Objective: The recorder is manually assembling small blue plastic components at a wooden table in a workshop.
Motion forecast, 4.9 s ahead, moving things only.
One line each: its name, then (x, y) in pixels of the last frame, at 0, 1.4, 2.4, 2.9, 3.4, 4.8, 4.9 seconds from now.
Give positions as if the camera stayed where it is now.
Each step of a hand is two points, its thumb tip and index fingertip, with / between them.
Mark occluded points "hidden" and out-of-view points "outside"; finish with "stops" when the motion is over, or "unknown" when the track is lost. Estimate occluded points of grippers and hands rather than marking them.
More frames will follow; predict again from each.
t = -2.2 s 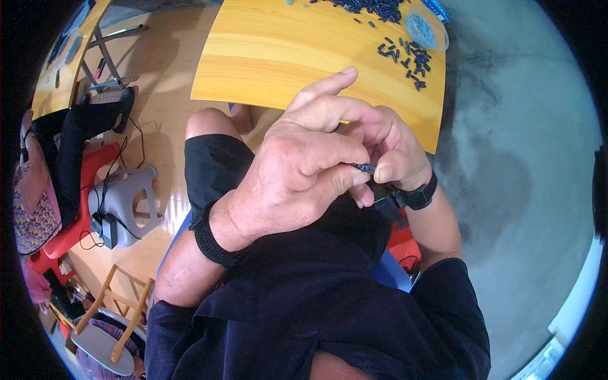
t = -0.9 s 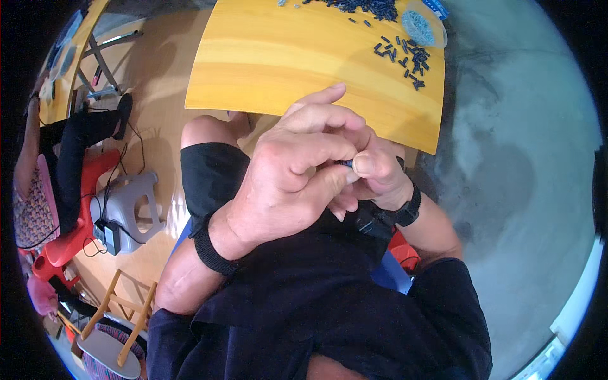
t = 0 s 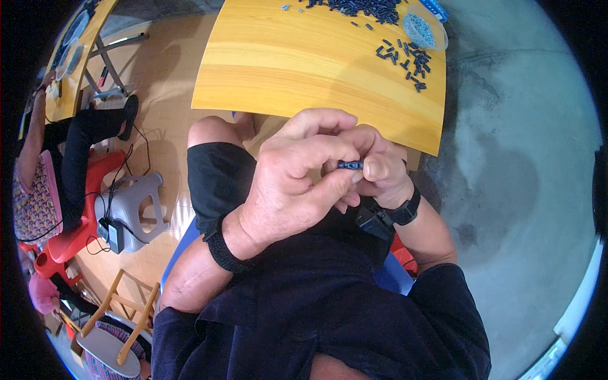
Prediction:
small dark blue plastic connector: (351, 165) (341, 144) (339, 143) (346, 150) (340, 155) (364, 86) (381, 80)
left hand: (351, 175)/(357, 155) (338, 155)/(342, 139) (340, 157)/(340, 142) (342, 161)/(349, 143) (341, 160)/(347, 150) (268, 116)/(260, 100) (256, 109)/(253, 99)
right hand: (379, 165)/(337, 173) (355, 139)/(339, 147) (355, 136)/(341, 146) (370, 142)/(318, 153) (366, 147)/(329, 166) (360, 93)/(366, 90) (376, 85)/(382, 83)

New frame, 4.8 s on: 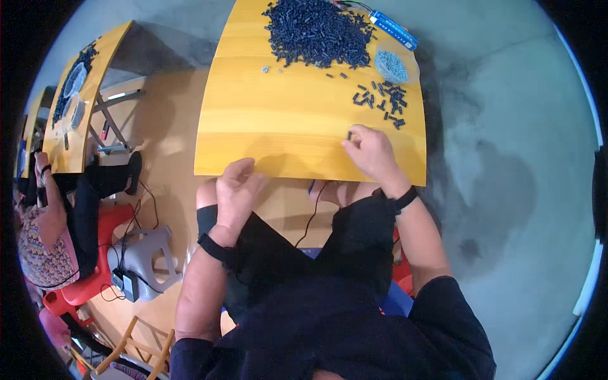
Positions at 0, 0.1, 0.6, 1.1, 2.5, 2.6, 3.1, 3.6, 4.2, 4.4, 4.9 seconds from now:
small dark blue plastic connector: (349, 136) (364, 126) (368, 106) hidden hidden hidden hidden hidden hidden hidden hidden
small dark blue plastic connector: (343, 75) (343, 75) (343, 75) (343, 75) (315, 126) (314, 132) (291, 148) hidden hidden hidden (273, 147)
left hand: (267, 175)/(258, 160) (255, 169)/(252, 159) (244, 162)/(246, 160) (242, 162)/(243, 160) (243, 159)/(245, 157) (244, 159)/(246, 156) (286, 159)/(288, 149) (283, 144)/(288, 145) (273, 143)/(274, 148) (276, 146)/(275, 149) (276, 152)/(275, 150)
right hand: (346, 143)/(351, 139) (361, 132)/(365, 128) (367, 113)/(371, 110) (365, 100)/(363, 95) (316, 132)/(310, 125) (315, 138)/(308, 132) (296, 151)/(292, 147) (292, 155)/(293, 149) (331, 71)/(329, 70) stops

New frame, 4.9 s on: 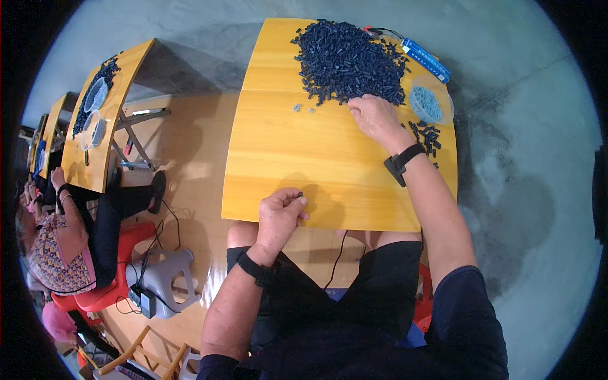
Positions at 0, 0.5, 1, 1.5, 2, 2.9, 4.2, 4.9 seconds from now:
small dark blue plastic connector: (300, 194) (302, 192) (307, 198) (325, 228) (333, 250) (325, 222) (330, 218) (333, 218)
tiny light blue plastic insert: hidden hidden hidden (333, 236) (336, 253) hidden hidden hidden
left hand: (304, 198)/(303, 196) (305, 196)/(305, 194) (311, 204)/(309, 195) (326, 237)/(325, 226) (335, 257)/(336, 248) (328, 228)/(329, 221) (330, 224)/(332, 215) (334, 225)/(335, 216)
right hand: (356, 109)/(354, 109) (357, 114)/(360, 115) (344, 153)/(340, 154) (339, 232)/(339, 229) (344, 249)/(340, 246) (340, 229)/(340, 227) (338, 221)/(340, 219) (342, 217)/(341, 216)

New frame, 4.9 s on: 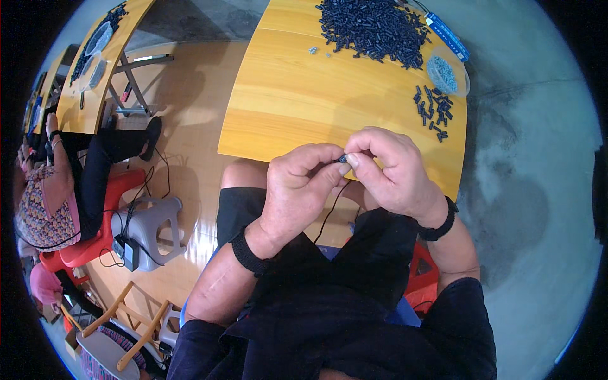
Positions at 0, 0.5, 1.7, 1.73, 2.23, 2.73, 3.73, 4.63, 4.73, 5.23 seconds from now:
small dark blue plastic connector: (342, 159) (342, 158) (345, 143) (344, 143) (346, 148) (351, 164) (351, 246) (349, 252) (349, 249) (342, 233)
tiny light blue plastic insert: hidden (356, 150) hidden hidden (356, 152) (360, 162) (363, 248) (353, 253) (353, 250) (346, 220)
left hand: (343, 166)/(345, 157) (344, 168)/(346, 155) (344, 148)/(352, 151) (344, 148)/(352, 152) (346, 152)/(353, 157) (351, 172)/(359, 168) (350, 255)/(354, 247) (348, 258)/(352, 252) (348, 256)/(353, 247) (343, 238)/(351, 229)
right hand: (355, 155)/(354, 154) (364, 148)/(358, 149) (361, 150)/(355, 149) (361, 150)/(355, 149) (365, 154)/(358, 152) (370, 162)/(363, 162) (371, 250)/(365, 248) (360, 254)/(360, 252) (362, 251)/(360, 249) (356, 241)/(349, 242)

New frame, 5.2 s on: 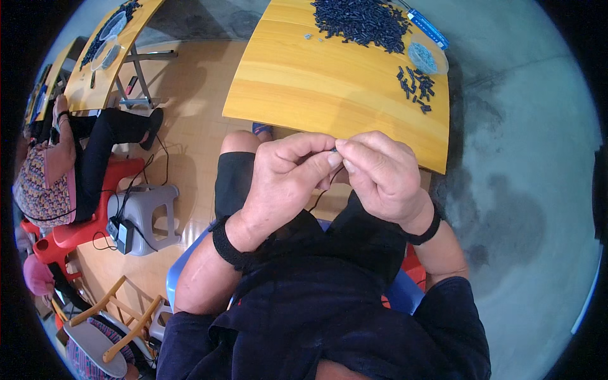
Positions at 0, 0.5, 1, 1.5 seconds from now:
small dark blue plastic connector: (334, 149) (328, 130) (323, 115) (323, 107)
tiny light blue plastic insert: (338, 141) (331, 126) (325, 115) (325, 106)
left hand: (336, 156)/(343, 150) (336, 147)/(343, 140) (324, 122)/(327, 115) (324, 113)/(326, 105)
right hand: (349, 159)/(341, 148) (348, 148)/(341, 134) (360, 78)/(357, 78) (365, 50)/(369, 51)

